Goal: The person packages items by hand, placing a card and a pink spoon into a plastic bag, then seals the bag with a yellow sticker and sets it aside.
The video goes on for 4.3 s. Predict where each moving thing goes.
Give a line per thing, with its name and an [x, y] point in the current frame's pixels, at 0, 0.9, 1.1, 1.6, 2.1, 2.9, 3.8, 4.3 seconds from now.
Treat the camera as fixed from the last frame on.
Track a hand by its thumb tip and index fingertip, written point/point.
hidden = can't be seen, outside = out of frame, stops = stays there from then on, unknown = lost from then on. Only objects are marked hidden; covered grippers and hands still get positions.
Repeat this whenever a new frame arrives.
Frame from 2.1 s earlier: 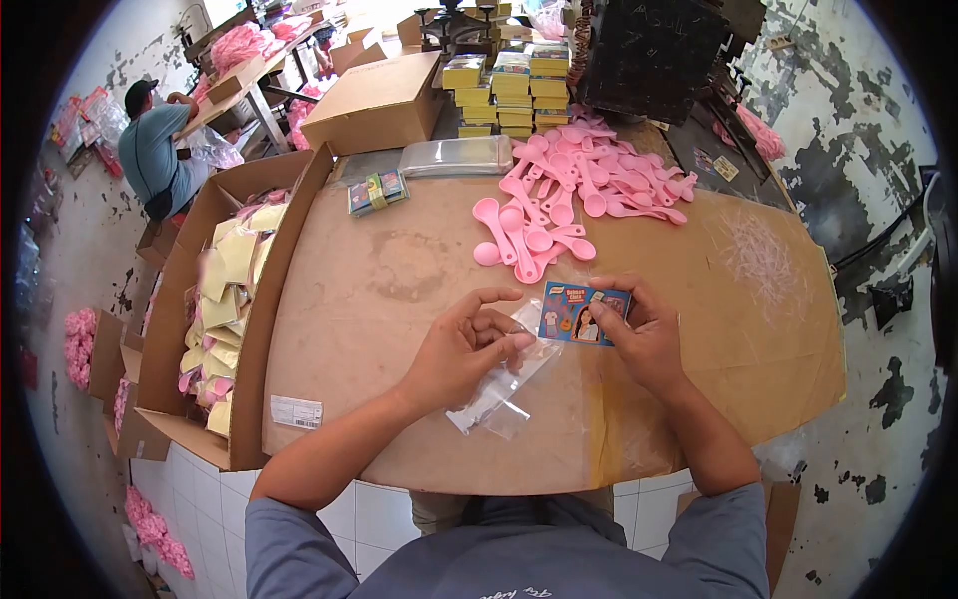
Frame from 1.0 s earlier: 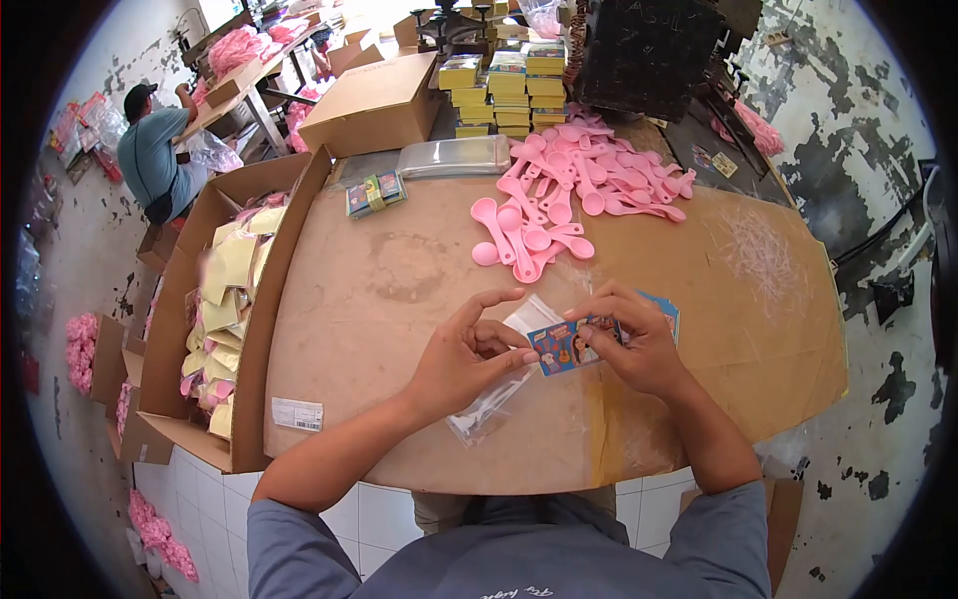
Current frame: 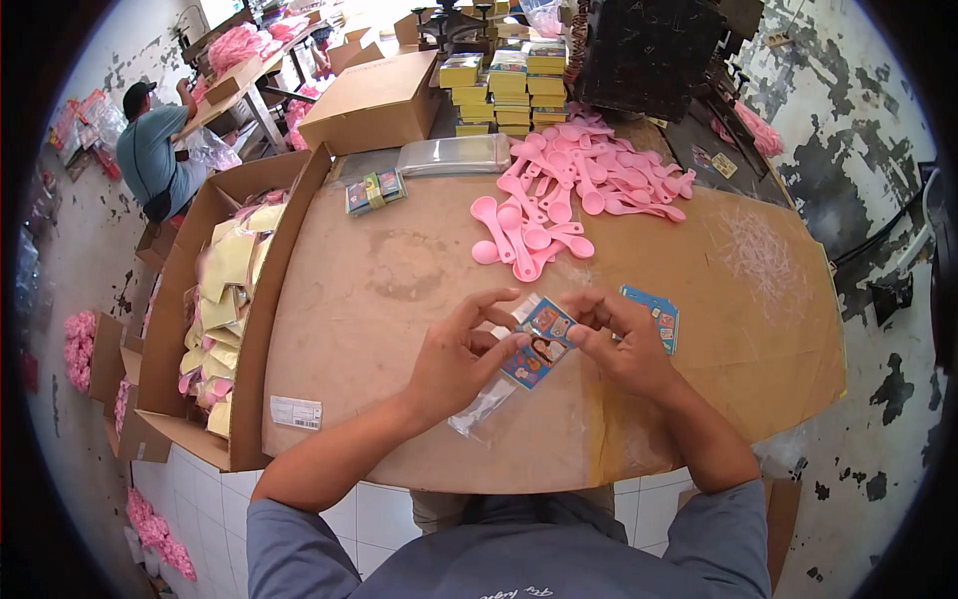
blue picture card with yellow back: [536, 341] [510, 353] [512, 352] [519, 375] [512, 391] [508, 380] [514, 408] [521, 378]
clear plastic bag: [515, 367] [502, 368] [502, 368] [508, 385] [504, 397] [506, 384] [513, 403] [521, 375]
pink plastic spoon: [554, 234] [574, 236] [589, 271] [555, 312] [504, 402] [511, 396] [495, 435] [515, 409]
left hand: [520, 344]/[513, 295] [521, 338]/[523, 332] [524, 338]/[528, 328] [531, 352]/[539, 333] [531, 364]/[545, 357] [522, 398]/[548, 345] [528, 375]/[536, 316] [516, 333]/[525, 311]
right hand: [564, 339]/[560, 312] [584, 263]/[576, 232] [584, 282]/[578, 240] [562, 311]/[561, 254] [559, 356]/[522, 341] [568, 346]/[550, 331] [570, 286]/[575, 282] [771, 254]/[771, 227]

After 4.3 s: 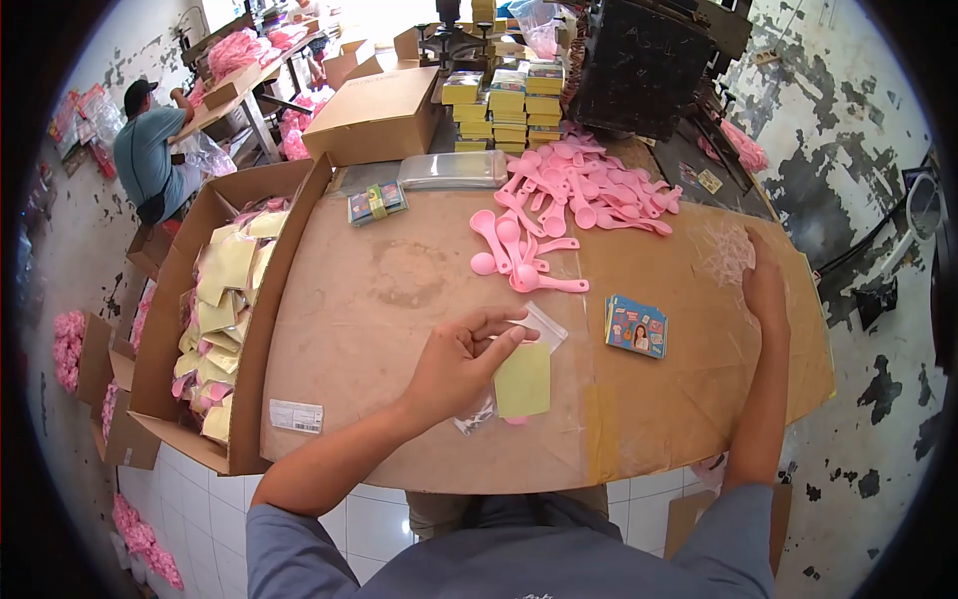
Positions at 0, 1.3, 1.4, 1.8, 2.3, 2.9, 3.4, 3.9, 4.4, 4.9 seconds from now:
blue picture card with yellow back: [522, 379] [537, 369] [539, 370] [536, 356] [490, 270] hidden hidden hidden hidden hidden
clear plastic bag: [522, 376] [537, 374] [539, 374] [536, 360] [493, 277] hidden hidden hidden hidden hidden
pink plastic spoon: [518, 407] [531, 398] [532, 399] [532, 389] [511, 306] hidden hidden hidden hidden hidden
blue picture card with yellow back: [638, 326] [638, 326] [638, 326] [638, 326] [637, 325] [637, 323] [623, 308] [577, 319] [565, 337] [542, 357]
left hand: [518, 336]/[526, 316] [506, 346]/[520, 334] [508, 339]/[523, 330] [511, 333]/[518, 322] [463, 297]/[468, 291] [503, 337]/[495, 323] [506, 325]/[508, 315] [502, 327]/[511, 322] [519, 341]/[525, 324] [529, 359]/[535, 330]
right hand: [754, 264]/[754, 239] [570, 336]/[558, 329] [568, 337]/[558, 330] [558, 344]/[548, 318] [586, 317]/[578, 295] [638, 319]/[641, 306] [628, 304]/[631, 293] [589, 330]/[573, 300] [578, 336]/[567, 305] [557, 349]/[558, 310]

